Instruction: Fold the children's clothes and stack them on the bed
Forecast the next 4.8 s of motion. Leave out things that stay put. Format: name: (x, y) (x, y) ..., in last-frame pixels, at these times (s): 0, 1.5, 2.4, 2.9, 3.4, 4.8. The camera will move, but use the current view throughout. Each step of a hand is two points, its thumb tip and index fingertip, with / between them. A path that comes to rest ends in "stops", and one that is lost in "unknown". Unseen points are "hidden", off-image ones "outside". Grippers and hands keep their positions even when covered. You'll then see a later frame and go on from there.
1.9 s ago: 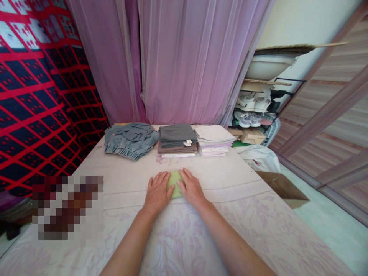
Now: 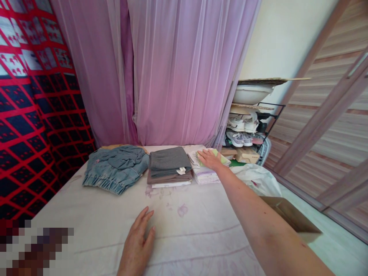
left hand: (150, 227)/(153, 214) (155, 228)/(158, 217) (153, 233)/(152, 217) (158, 235)/(155, 219) (158, 237)/(157, 221) (118, 186)/(125, 187)
right hand: (198, 155)/(198, 152) (190, 217)/(183, 214) (196, 221)/(190, 217) (195, 226)/(192, 220) (196, 225)/(192, 220) (194, 223)/(189, 220)

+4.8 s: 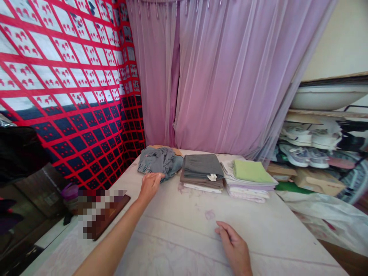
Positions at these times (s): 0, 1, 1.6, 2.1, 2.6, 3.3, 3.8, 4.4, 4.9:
teal ruffled children's shorts: (161, 163) (175, 228) (173, 229) (181, 230) (208, 180) (212, 239) (212, 247) (216, 250) (217, 251)
left hand: (161, 175)/(165, 178) (179, 193)/(180, 196) (173, 197)/(175, 199) (169, 200)/(165, 197) (185, 150)/(176, 151) (185, 273)/(212, 275) (183, 199)/(183, 195) (197, 199)/(197, 192) (202, 202)/(202, 201)
right hand: (220, 228)/(217, 224) (204, 235)/(200, 228) (190, 240)/(187, 223) (209, 221)/(209, 222) (238, 164)/(241, 165) outside (249, 213)/(248, 210) (284, 224)/(279, 225) (273, 227)/(271, 230)

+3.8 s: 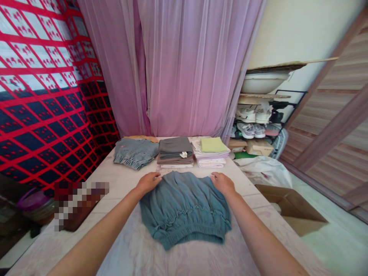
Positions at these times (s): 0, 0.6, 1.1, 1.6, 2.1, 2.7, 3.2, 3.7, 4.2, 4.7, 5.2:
left hand: (160, 178)/(161, 176) (172, 176)/(173, 171) (176, 178)/(178, 177) (178, 173)/(176, 174) (175, 173)/(176, 168) (185, 232)/(179, 222) (179, 234)/(175, 234) (144, 192)/(143, 187) (133, 196)/(131, 199) (123, 198)/(126, 190) (121, 200)/(129, 196)
right hand: (211, 177)/(211, 175) (233, 178)/(231, 180) (226, 183)/(226, 185) (185, 173)/(185, 171) (191, 171)/(189, 169) (202, 209)/(201, 211) (207, 226)/(206, 228) (181, 193)/(176, 195) (177, 176)/(177, 171) (175, 173)/(174, 171) (154, 213)/(151, 215)

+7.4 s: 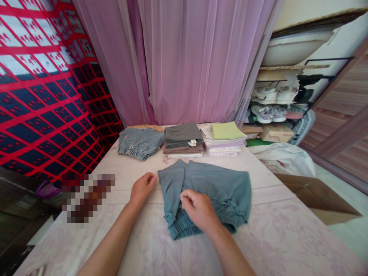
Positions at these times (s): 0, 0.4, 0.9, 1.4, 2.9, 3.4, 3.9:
teal ruffled children's shorts: (204, 195) (199, 197) (196, 199) (197, 197) (197, 198) (198, 199) (204, 198)
left hand: (155, 176)/(156, 178) (175, 217)/(174, 207) (178, 214)/(178, 213) (178, 221)/(179, 216) (179, 218)/(181, 202) (178, 218)/(182, 203) (177, 214)/(180, 201)
right hand: (183, 196)/(179, 199) (181, 169)/(182, 169) (170, 166)/(171, 168) (164, 168)/(165, 168) (163, 179)/(159, 174) (166, 177)/(163, 171) (240, 169)/(242, 165)

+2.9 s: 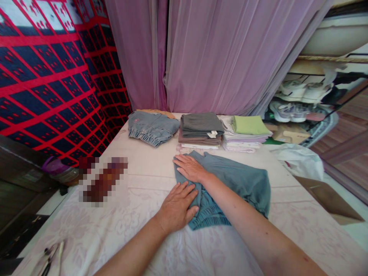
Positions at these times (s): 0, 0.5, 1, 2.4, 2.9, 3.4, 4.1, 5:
left hand: (197, 208)/(199, 192) (197, 208)/(199, 194) (197, 204)/(199, 192) (248, 185)/(245, 186) (217, 159)/(216, 158) (214, 154)/(217, 151) (240, 158)/(237, 161) (213, 161)/(214, 156)
right hand: (178, 168)/(173, 162) (182, 166)/(178, 160) (261, 166)/(261, 162) (262, 163)/(260, 160) (266, 167)/(262, 162) (266, 170)/(264, 165) (241, 156)/(239, 151) (240, 178)/(247, 184)

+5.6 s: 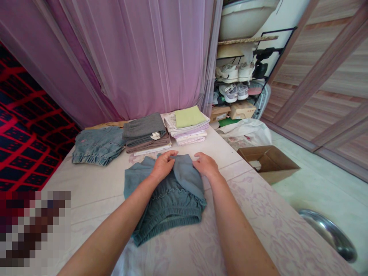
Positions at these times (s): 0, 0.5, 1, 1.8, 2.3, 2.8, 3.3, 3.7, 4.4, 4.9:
left hand: (172, 160)/(177, 153) (172, 159)/(178, 153) (197, 196)/(200, 184) (154, 171)/(158, 168) (144, 163)/(143, 159) (146, 161)/(147, 158) (152, 184)/(157, 181) (144, 186)/(151, 179) (134, 185)/(139, 178) (131, 188)/(139, 185)
right hand: (195, 163)/(194, 157) (184, 162)/(180, 163) (191, 156)/(194, 156) (185, 159)/(182, 159) (163, 158)/(162, 152) (164, 158)/(161, 155) (169, 175)/(166, 175) (170, 177)/(168, 177) (170, 175)/(167, 174) (170, 177)/(170, 177)

